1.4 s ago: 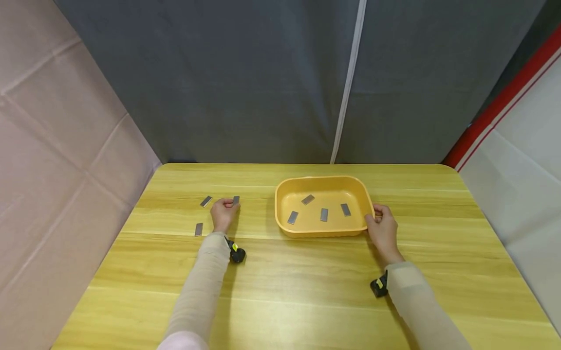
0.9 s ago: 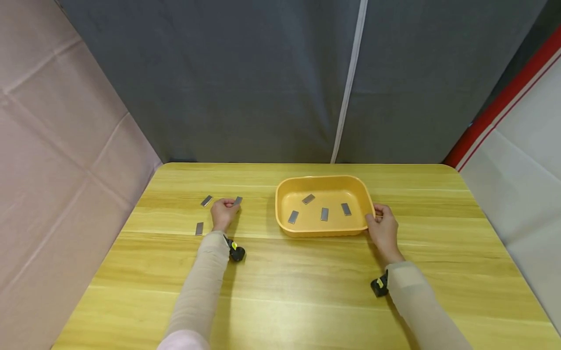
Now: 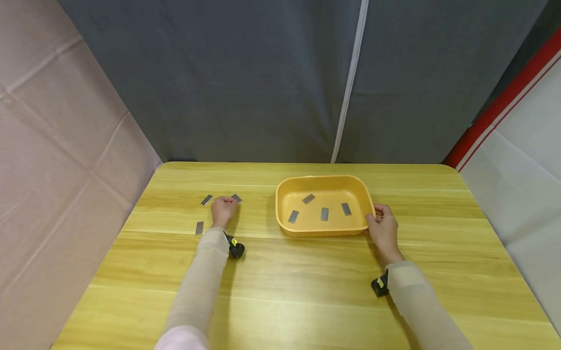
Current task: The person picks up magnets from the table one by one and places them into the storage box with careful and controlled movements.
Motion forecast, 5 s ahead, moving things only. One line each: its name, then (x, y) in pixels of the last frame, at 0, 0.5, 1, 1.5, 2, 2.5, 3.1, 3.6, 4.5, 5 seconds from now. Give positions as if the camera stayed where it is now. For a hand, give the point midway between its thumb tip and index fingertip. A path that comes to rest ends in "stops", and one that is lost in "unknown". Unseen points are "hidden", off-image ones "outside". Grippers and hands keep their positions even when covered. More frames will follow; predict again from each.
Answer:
small gray rectangular magnet: (237, 198) (235, 197) (238, 198) (238, 199) (237, 198) (240, 196) (254, 193) (268, 193) (305, 208) (312, 218)
left hand: (234, 203) (238, 201) (236, 203) (236, 203) (234, 203) (239, 203) (252, 199) (265, 198) (301, 211) (308, 220)

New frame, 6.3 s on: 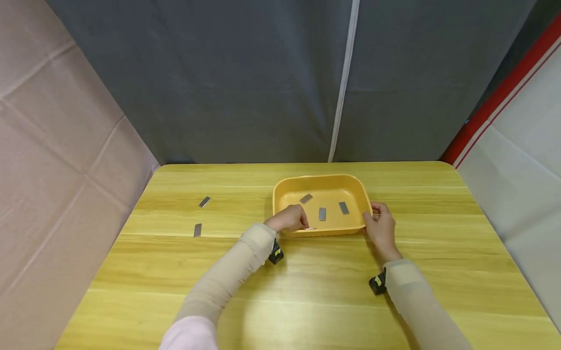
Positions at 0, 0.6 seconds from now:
small gray rectangular magnet: (311, 228) (301, 223)
left hand: (306, 230) (299, 218)

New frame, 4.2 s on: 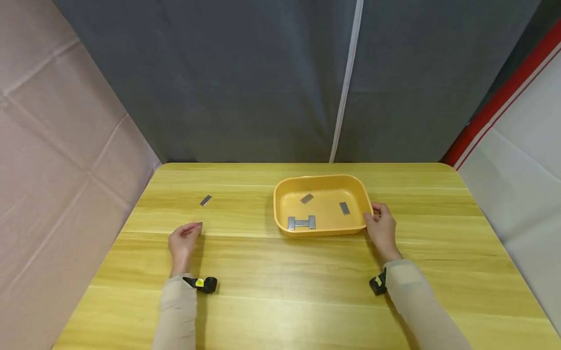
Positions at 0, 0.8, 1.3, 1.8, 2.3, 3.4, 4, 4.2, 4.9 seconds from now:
small gray rectangular magnet: (200, 228) (199, 226) (199, 228) (199, 229) (199, 229) (205, 225) (229, 221) (238, 219) (280, 208)
left hand: (195, 227) (196, 231) (196, 232) (196, 234) (196, 234) (200, 230) (224, 226) (235, 224) (276, 213)

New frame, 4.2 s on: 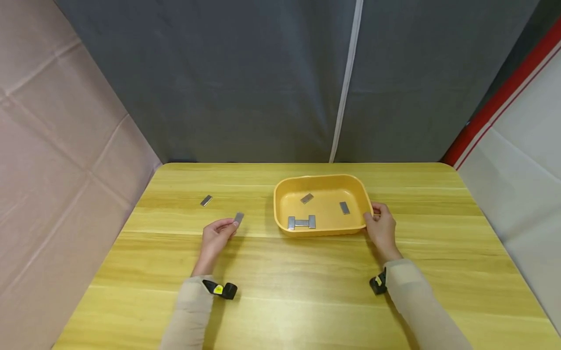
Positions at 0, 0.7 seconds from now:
small gray rectangular magnet: (238, 219) (280, 208)
left hand: (235, 223) (276, 213)

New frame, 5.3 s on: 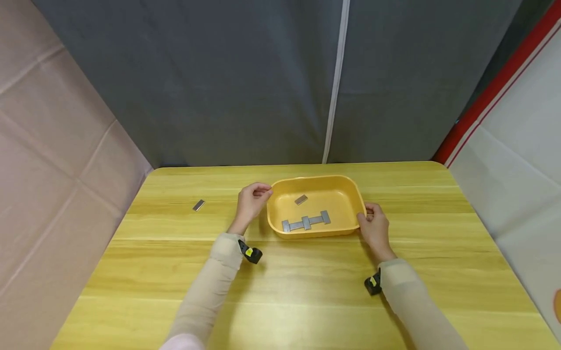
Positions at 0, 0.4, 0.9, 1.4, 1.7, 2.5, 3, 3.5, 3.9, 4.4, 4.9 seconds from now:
left hand: (270, 190) (255, 195) (241, 202) (224, 207) (215, 207) (196, 209) stops

